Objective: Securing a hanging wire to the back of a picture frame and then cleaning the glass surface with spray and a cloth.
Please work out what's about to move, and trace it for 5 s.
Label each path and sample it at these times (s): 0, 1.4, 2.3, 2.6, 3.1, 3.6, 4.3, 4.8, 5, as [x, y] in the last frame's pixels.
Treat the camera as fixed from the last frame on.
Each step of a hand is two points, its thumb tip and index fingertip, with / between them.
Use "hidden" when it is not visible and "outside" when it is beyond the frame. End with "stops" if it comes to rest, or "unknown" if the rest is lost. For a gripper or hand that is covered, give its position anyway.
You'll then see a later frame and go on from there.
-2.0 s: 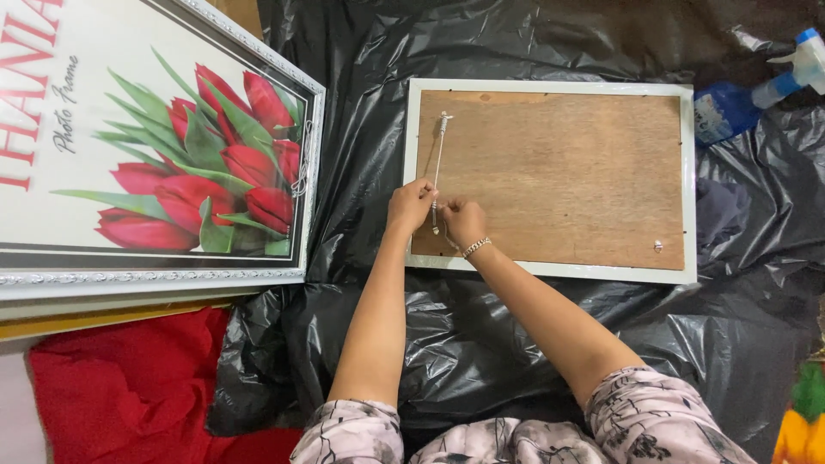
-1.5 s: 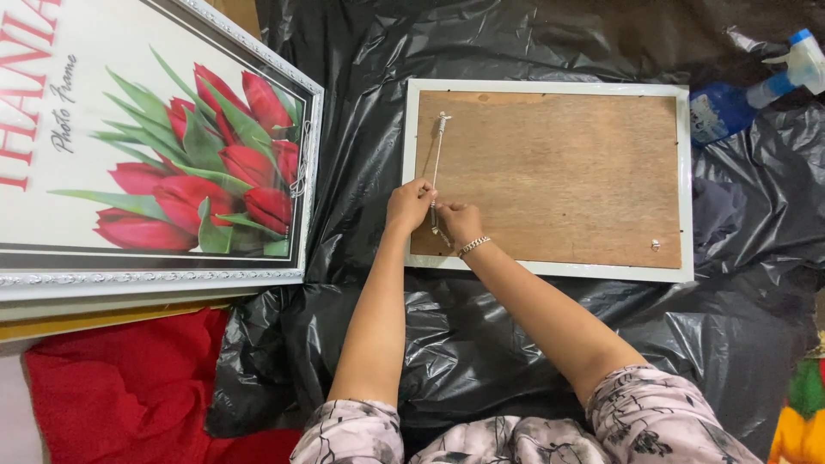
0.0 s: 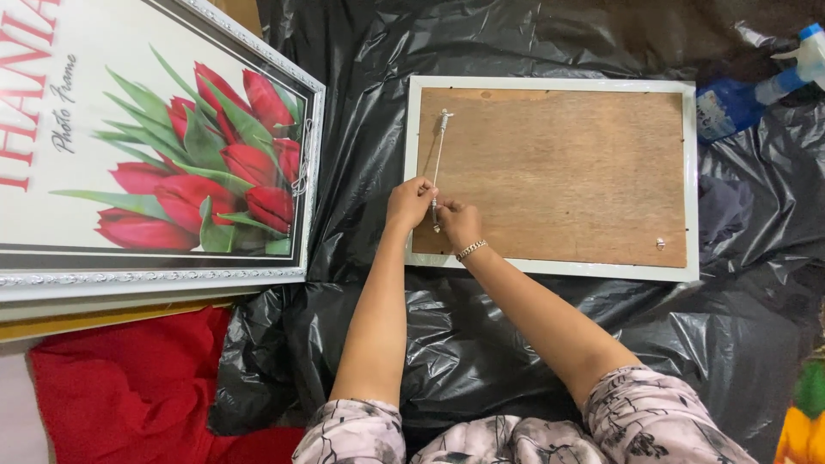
right hand: [432, 210]/[434, 207] [433, 213]/[436, 215] [442, 207]/[445, 203] [438, 208]/[439, 207] [436, 210]/[438, 218] [425, 216]/[431, 219] [434, 213]/[439, 214] [458, 210]/[465, 201] [443, 211]/[442, 204]

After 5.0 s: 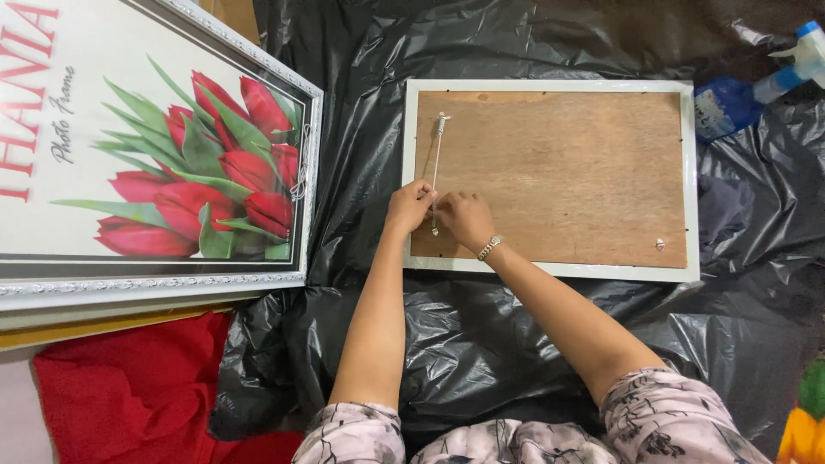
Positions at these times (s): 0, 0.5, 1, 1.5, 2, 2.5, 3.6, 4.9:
right hand: [444, 213]/[442, 206] [440, 212]/[445, 207] [434, 214]/[434, 214] [429, 223]/[433, 222] [438, 219]/[442, 217] stops

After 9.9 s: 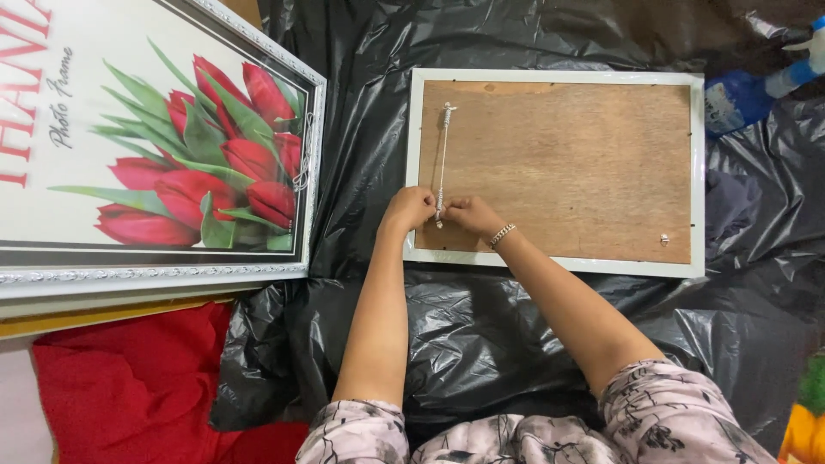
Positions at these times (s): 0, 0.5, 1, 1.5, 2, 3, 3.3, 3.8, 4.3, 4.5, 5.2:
left hand: [431, 208]/[430, 214] [434, 214]/[431, 218] [429, 205]/[429, 209] [434, 181]/[430, 182] [437, 180]/[447, 172] [415, 176]/[415, 162] [435, 196]/[402, 171] [421, 208]/[398, 184] [435, 212]/[426, 211] [438, 215]/[420, 213] [419, 211]/[398, 217]
right hand: [443, 213]/[441, 216] [439, 209]/[437, 211] [434, 218]/[440, 189] [434, 202]/[443, 188] [434, 204]/[433, 190] [518, 208]/[512, 193] [644, 208]/[650, 197] [669, 217]/[695, 204] [673, 218]/[696, 205] [676, 220]/[697, 205] [690, 204]/[696, 212]

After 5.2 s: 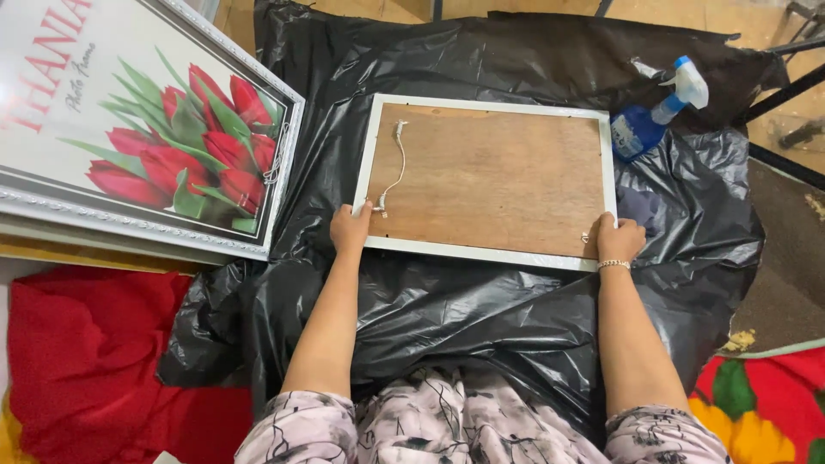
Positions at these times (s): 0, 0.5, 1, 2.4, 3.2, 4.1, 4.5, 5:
silver picture frame with plywood back: [486, 179] [486, 156] [478, 161] [511, 165] [506, 131] [480, 165] [476, 172] [477, 161]
white hanging cord: [402, 168] [408, 134] [395, 140] hidden hidden hidden hidden hidden
left hand: [369, 204]/[354, 211] [371, 170]/[346, 173] [356, 176]/[331, 183] [310, 136]/[313, 135] [359, 144]/[351, 132] [354, 176]/[345, 183] [355, 180]/[344, 188] [354, 176]/[350, 181]
right hand: [608, 213]/[616, 222] [608, 208]/[612, 221] [618, 197]/[622, 210] [785, 174]/[690, 179] [617, 165]/[626, 149] [600, 179]/[598, 196] [590, 186]/[589, 203] [594, 185]/[594, 194]

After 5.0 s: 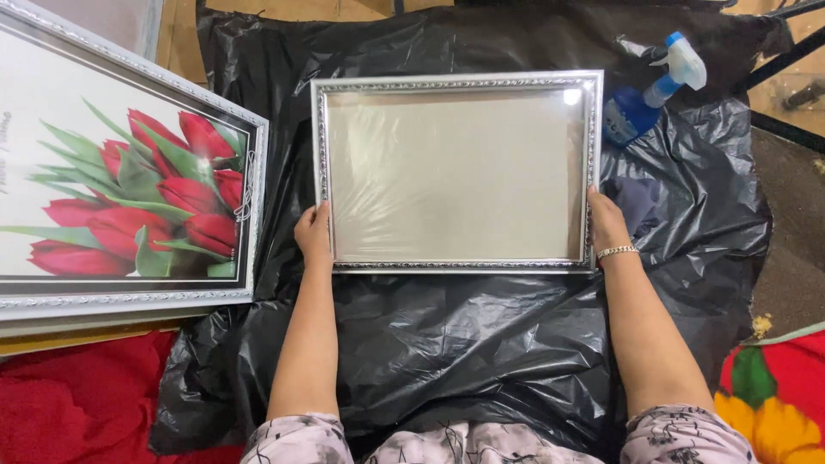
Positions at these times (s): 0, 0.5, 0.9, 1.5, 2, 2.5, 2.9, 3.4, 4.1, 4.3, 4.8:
left hand: [329, 202]/[326, 206] [305, 190]/[304, 194] [302, 187]/[303, 191] [289, 160]/[291, 162] [291, 154]/[301, 163] [287, 153]/[284, 154] [290, 151]/[287, 150] [286, 135]/[246, 129] [678, 102]/[622, 104] [686, 109]/[631, 108] [690, 119]/[641, 112]
right hand: [586, 185]/[588, 192] [643, 154]/[613, 157] [639, 129]/[615, 136] [653, 136]/[653, 128] [642, 146]/[635, 143] [643, 152]/[638, 153] [648, 147]/[643, 156] [658, 145]/[639, 150] [675, 150]/[637, 141] [667, 146]/[633, 139] [672, 187]/[646, 181]

